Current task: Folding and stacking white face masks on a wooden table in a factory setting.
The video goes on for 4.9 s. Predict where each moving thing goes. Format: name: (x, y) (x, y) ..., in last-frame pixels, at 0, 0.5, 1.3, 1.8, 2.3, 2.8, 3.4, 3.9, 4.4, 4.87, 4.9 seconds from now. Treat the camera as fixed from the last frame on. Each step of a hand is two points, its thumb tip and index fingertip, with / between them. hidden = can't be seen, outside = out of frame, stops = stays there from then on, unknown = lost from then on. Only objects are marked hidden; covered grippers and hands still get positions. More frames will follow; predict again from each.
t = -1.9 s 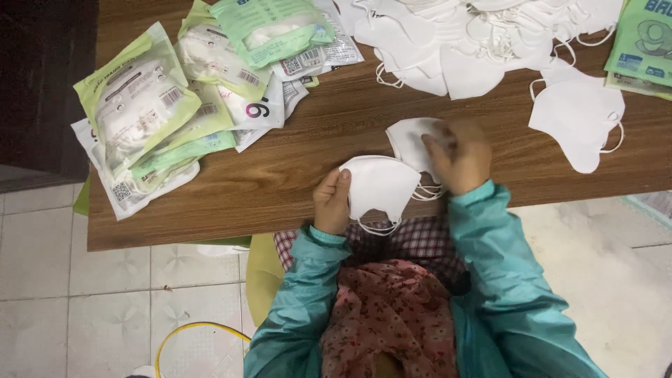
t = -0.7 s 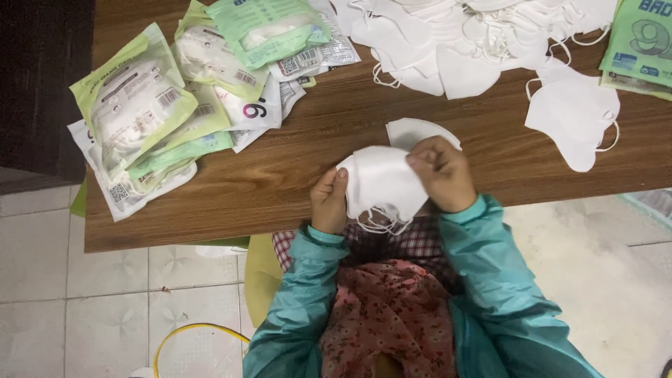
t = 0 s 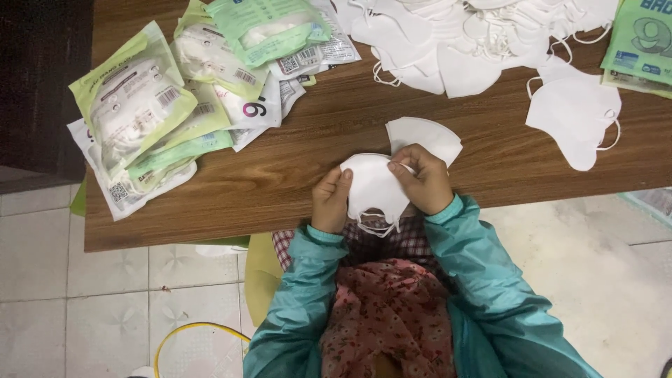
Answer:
white face mask: (423, 140) (418, 142) (439, 135) (441, 138) (445, 137) (384, 184) hidden hidden hidden hidden hidden
white face mask: hidden hidden hidden hidden hidden (447, 132) (447, 132) (439, 139) (393, 176) (377, 179) (377, 180)
right hand: (390, 164)/(393, 160) (421, 143)/(444, 117) (446, 126)/(460, 111) (463, 130)/(468, 124) (468, 126)/(471, 119) (398, 169)/(401, 165) (428, 137)/(434, 129) (455, 130)/(460, 125) (396, 163)/(405, 154) (381, 170)/(389, 163) (380, 170)/(387, 164)

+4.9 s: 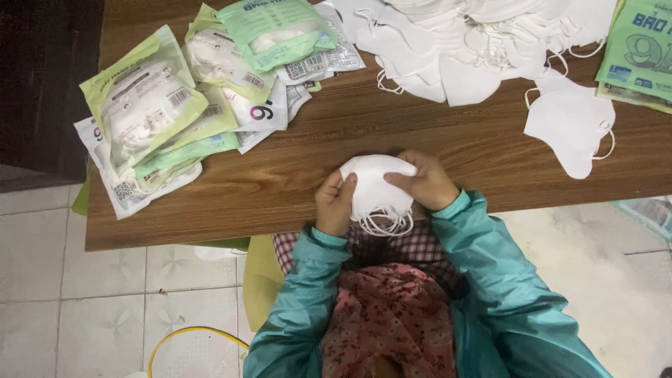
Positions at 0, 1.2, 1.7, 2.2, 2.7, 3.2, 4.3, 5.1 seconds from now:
bunch of white face masks: hidden outside outside (451, 22) (467, 116) (455, 112) stops
white face mask: hidden hidden hidden hidden hidden (468, 117) (432, 173) (386, 190)
right hand: (382, 176)/(390, 170) (420, 11)/outside outside (473, 31)/outside (489, 117)/(504, 90) (469, 124)/(483, 84) (443, 151)/(444, 139) (394, 171)/(394, 165)

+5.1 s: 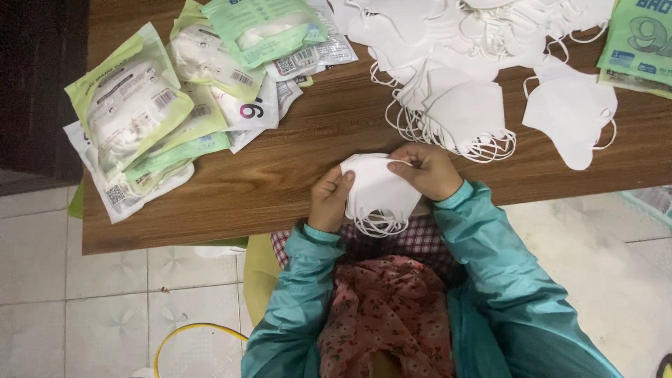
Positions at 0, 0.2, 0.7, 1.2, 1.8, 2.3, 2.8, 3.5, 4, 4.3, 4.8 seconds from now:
white face mask: (467, 112) (467, 112) (467, 112) (464, 109) (411, 180) (379, 183) (380, 184) hidden hidden hidden hidden
white face mask: hidden hidden hidden hidden (467, 111) (467, 111) (467, 111) (464, 108) (417, 157) (379, 183) hidden
left hand: (351, 172)/(355, 162) (354, 173)/(356, 160) (350, 173)/(351, 161) (351, 173)/(353, 162) (350, 170)/(353, 161) (348, 171)/(352, 161) (356, 180)/(323, 147) (358, 179)/(357, 166) (357, 175)/(359, 165) (349, 171)/(355, 165) (357, 173)/(360, 170)
right hand: (390, 166)/(390, 160) (390, 161)/(390, 151) (462, 119)/(463, 82) (467, 116)/(477, 100) (406, 168)/(415, 147) (381, 176)/(392, 162) (387, 177)/(399, 155) (477, 106)/(502, 74) (439, 137)/(447, 130) (391, 173)/(399, 170) (468, 115)/(497, 77)

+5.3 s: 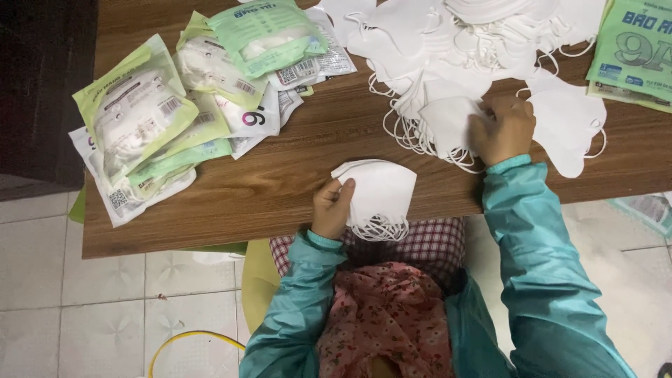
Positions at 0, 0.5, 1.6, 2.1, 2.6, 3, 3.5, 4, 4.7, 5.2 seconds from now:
white face mask: (453, 123) (419, 172) (383, 189) hidden hidden hidden hidden hidden hidden hidden
white face mask: hidden (455, 109) (455, 109) (455, 109) (454, 111) (449, 126) (389, 190) (384, 191) hidden hidden
right hand: (475, 115)/(483, 104) (444, 142)/(449, 133) (439, 131)/(445, 128) (456, 125)/(487, 91) (457, 128)/(488, 95) (463, 120)/(477, 109) (400, 182)/(406, 179) (402, 169)/(409, 161) (448, 128)/(485, 88) (444, 129)/(480, 91)

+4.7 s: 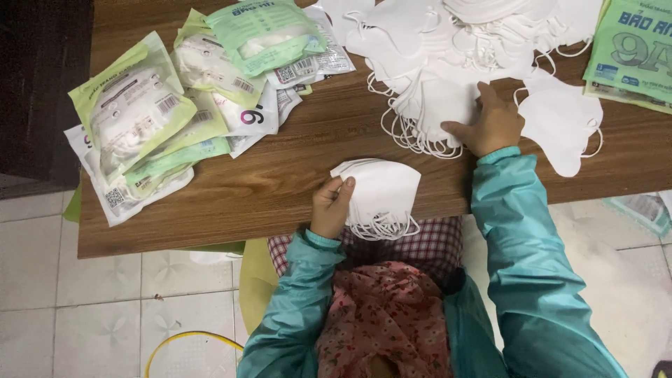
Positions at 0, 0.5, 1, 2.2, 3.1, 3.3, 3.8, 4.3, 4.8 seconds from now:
white face mask: (447, 107) (446, 107) (447, 104) (390, 192) (378, 191) (377, 191) hidden hidden hidden
right hand: (446, 126)/(481, 86) (441, 127)/(477, 89) (458, 115)/(465, 103) (399, 185)/(404, 165) (390, 189)/(392, 166) (384, 193)/(389, 165) (443, 116)/(462, 91) (439, 121)/(465, 91) (457, 116)/(473, 96)

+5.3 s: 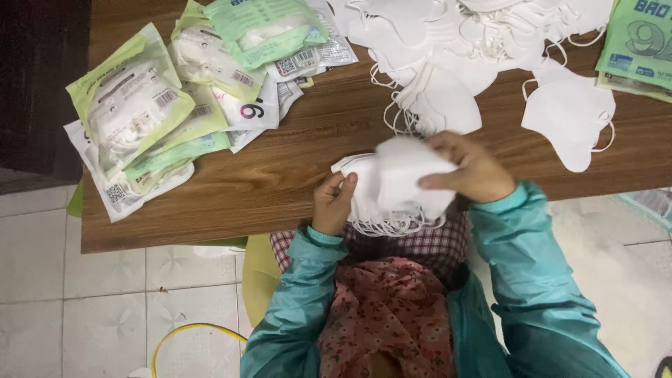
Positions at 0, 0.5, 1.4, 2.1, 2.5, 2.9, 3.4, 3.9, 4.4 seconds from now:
stack of white face masks: (374, 191) (382, 189) (386, 187) (387, 187) (386, 187) (379, 190) (384, 189) stops
white face mask: (413, 175) (387, 189) hidden hidden hidden hidden hidden hidden hidden
white face mask: (453, 104) (453, 104) (449, 98) (443, 108) (451, 108) (426, 164) (391, 193) (391, 193) hidden
left hand: (349, 180)/(354, 175) (363, 179)/(364, 174) (362, 177)/(363, 173) (363, 177)/(364, 172) (363, 177)/(365, 173) (359, 178)/(360, 174) (357, 178)/(344, 155) (363, 177)/(362, 171) (360, 176)/(361, 171)
right hand: (414, 183)/(420, 146) (389, 195)/(395, 169) (447, 119)/(481, 82) (480, 110)/(465, 94) (475, 110)/(479, 102) (453, 138)/(454, 127) (409, 170)/(405, 167) (400, 167)/(402, 161) (442, 122)/(461, 104)

